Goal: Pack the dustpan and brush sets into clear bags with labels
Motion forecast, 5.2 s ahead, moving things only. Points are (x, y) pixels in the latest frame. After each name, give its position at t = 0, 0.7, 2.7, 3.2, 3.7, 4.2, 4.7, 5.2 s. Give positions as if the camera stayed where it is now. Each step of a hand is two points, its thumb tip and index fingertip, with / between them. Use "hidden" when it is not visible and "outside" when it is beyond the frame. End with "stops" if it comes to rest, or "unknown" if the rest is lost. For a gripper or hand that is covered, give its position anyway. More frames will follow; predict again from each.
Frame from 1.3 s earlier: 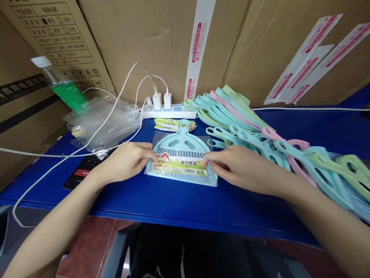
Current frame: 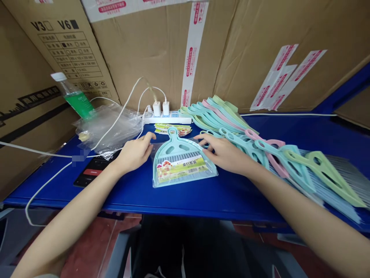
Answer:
bagged light blue dustpan and brush set: (181, 161) (188, 170) hidden hidden (287, 125) stops
green brush with grey bristles: (332, 178) (332, 178) (332, 178) (332, 178) (332, 178) (332, 178) (323, 174) (314, 170)
left hand: (150, 146)/(154, 141) (157, 155)/(161, 154) (183, 160)/(193, 152) (182, 161)/(190, 158) (182, 162)/(188, 160) (181, 165)/(187, 164) (180, 164)/(185, 164) (180, 163)/(187, 161)
right hand: (204, 149)/(189, 141) (217, 141)/(206, 127) unknown

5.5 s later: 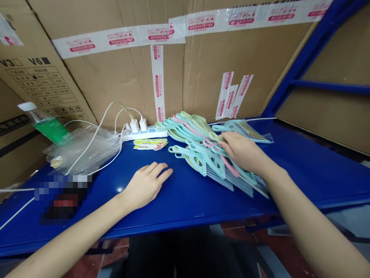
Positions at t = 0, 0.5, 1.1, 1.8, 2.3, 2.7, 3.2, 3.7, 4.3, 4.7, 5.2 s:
green dustpan: (199, 122) (199, 122) (200, 120) (165, 137) (155, 168) (153, 175) (173, 204) (161, 205) (163, 197) stops
green brush with grey bristles: (243, 158) (249, 157) (253, 158) (248, 157) (237, 156) (200, 138) (171, 181) (159, 193) (161, 189) stops
left hand: (159, 178)/(171, 171) (185, 147)/(191, 143) (201, 129)/(201, 132) (166, 157)/(162, 161) (155, 191)/(155, 196) (151, 198)/(152, 205) (153, 206)/(156, 214) (136, 166)/(140, 168) (141, 176)/(146, 179) (141, 176)/(146, 176) (144, 178)/(149, 176)
right hand: (218, 143)/(218, 148) (216, 146)/(212, 147) (217, 148)/(212, 147) (216, 149)/(211, 150) (211, 149)/(204, 150) (180, 149)/(176, 151) (143, 181)/(141, 183) (139, 176)/(135, 177) (180, 150)/(170, 155) (159, 188)/(150, 167) (154, 198)/(145, 175)

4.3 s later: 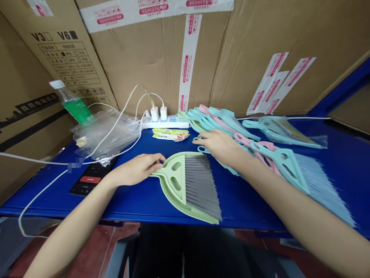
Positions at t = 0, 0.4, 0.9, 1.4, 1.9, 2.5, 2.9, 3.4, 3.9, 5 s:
green dustpan: (185, 189) (185, 187) (186, 187) (185, 186) (182, 186) (174, 183) (174, 182) (174, 182) (174, 182) (169, 173)
green brush with grey bristles: (186, 181) (184, 179) (182, 180) (182, 180) (179, 179) (172, 176) (173, 176) (173, 176) (173, 176) (173, 168)
yellow-green printed label: hidden hidden hidden hidden hidden (171, 134) (182, 135) (179, 134) (182, 135) (188, 176)
left hand: (164, 164)/(167, 168) (163, 164)/(166, 165) (167, 167)/(170, 165) (165, 167)/(171, 165) (161, 167)/(166, 163) (157, 161)/(156, 159) (182, 139)/(177, 140) (183, 137)/(186, 136) (182, 141)/(186, 146) (190, 198)/(192, 203)
right hand: (205, 142)/(192, 146) (184, 179)/(173, 157) (178, 189)/(166, 164) (178, 190)/(165, 166) (177, 190)/(166, 163) (182, 167)/(178, 161) (205, 154)/(191, 154) (206, 149)/(194, 152) (199, 144)/(190, 142) (187, 164)/(181, 158)

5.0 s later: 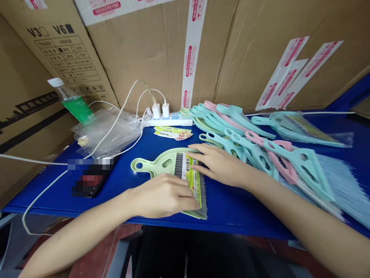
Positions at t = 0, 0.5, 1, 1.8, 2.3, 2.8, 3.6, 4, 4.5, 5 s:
green dustpan: (171, 174) (171, 173) (171, 171) (172, 165) (172, 161) (174, 160) (178, 163) (179, 162) (188, 157) (212, 154)
green brush with grey bristles: (175, 168) (174, 168) (174, 165) (173, 160) (173, 157) (174, 156) (176, 159) (177, 158) (185, 154) (207, 150)
yellow-green printed label: (191, 179) (192, 178) (190, 174) (183, 164) (183, 159) (187, 159) (188, 160) (189, 159) (200, 156) (224, 151)
clear plastic bag: hidden hidden hidden hidden hidden hidden (107, 134) (113, 134) (121, 141) (144, 154)
left hand: (193, 203)/(196, 207) (197, 214)/(197, 208) (199, 210)/(189, 207) (195, 188)/(186, 196) (195, 187)/(186, 195) (193, 186)/(187, 192) (130, 140)/(132, 132) (127, 143)/(134, 135) (132, 145)/(140, 145) (154, 180)/(156, 181)
right hand: (190, 165)/(184, 158) (188, 169)/(184, 157) (186, 167)/(182, 152) (194, 150)/(191, 126) (190, 150)/(195, 126) (189, 159)/(178, 144) (187, 160)/(180, 146) (188, 159)/(179, 142) (197, 155)/(186, 137) (221, 147)/(211, 136)

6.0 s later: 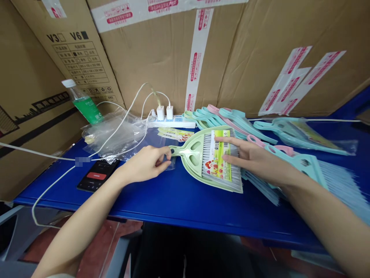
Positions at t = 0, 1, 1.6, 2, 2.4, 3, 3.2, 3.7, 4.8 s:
green dustpan: (207, 159) (204, 158) (202, 158) (201, 160) (192, 161) (188, 164) (186, 164) (182, 169) (164, 167)
green brush with grey bristles: (203, 155) (201, 154) (200, 154) (198, 156) (192, 158) (188, 161) (186, 161) (182, 166) (165, 164)
yellow-green printed label: (218, 156) (216, 156) (214, 155) (212, 158) (206, 161) (203, 163) (201, 163) (194, 170) (177, 167)
clear plastic bag: (149, 148) (150, 148) (152, 151) (159, 155) (170, 157) (171, 160) (170, 162) (172, 168) (171, 171)
left hand: (169, 165)/(169, 167) (160, 158)/(165, 144) (167, 162)/(177, 143) (169, 162)/(180, 144) (181, 165)/(191, 153) (149, 142)/(155, 146) (153, 148)/(157, 152) (145, 153)/(149, 157) (129, 151)/(133, 153)
right hand: (217, 157)/(205, 145) (216, 155)/(206, 142) (214, 154)/(204, 137) (213, 155)/(202, 138) (207, 158)/(198, 140) (203, 159)/(197, 142) (202, 160)/(196, 144) (197, 168)/(187, 151) (199, 168)/(190, 154)

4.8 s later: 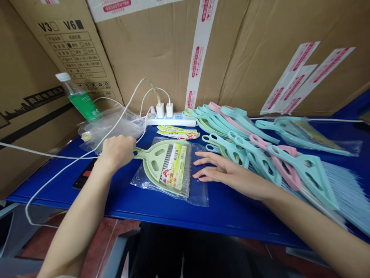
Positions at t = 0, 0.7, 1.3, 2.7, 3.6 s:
green dustpan: (163, 166) (168, 169) (170, 170) (170, 166) (184, 155)
green brush with grey bristles: (164, 163) (168, 165) (169, 166) (170, 162) (183, 152)
yellow-green printed label: (176, 166) (179, 169) (179, 172) (186, 171) (188, 164)
clear plastic bag: (170, 170) (174, 173) (175, 177) (176, 183) (188, 165)
left hand: (126, 150)/(131, 151) (150, 151)/(156, 147) (153, 150)/(159, 147) (172, 205)/(194, 188) (161, 176)/(173, 179)
right hand: (200, 168)/(190, 153) (203, 174)/(190, 161) (203, 171)/(194, 177) (209, 166)/(199, 170) (214, 167)/(211, 178)

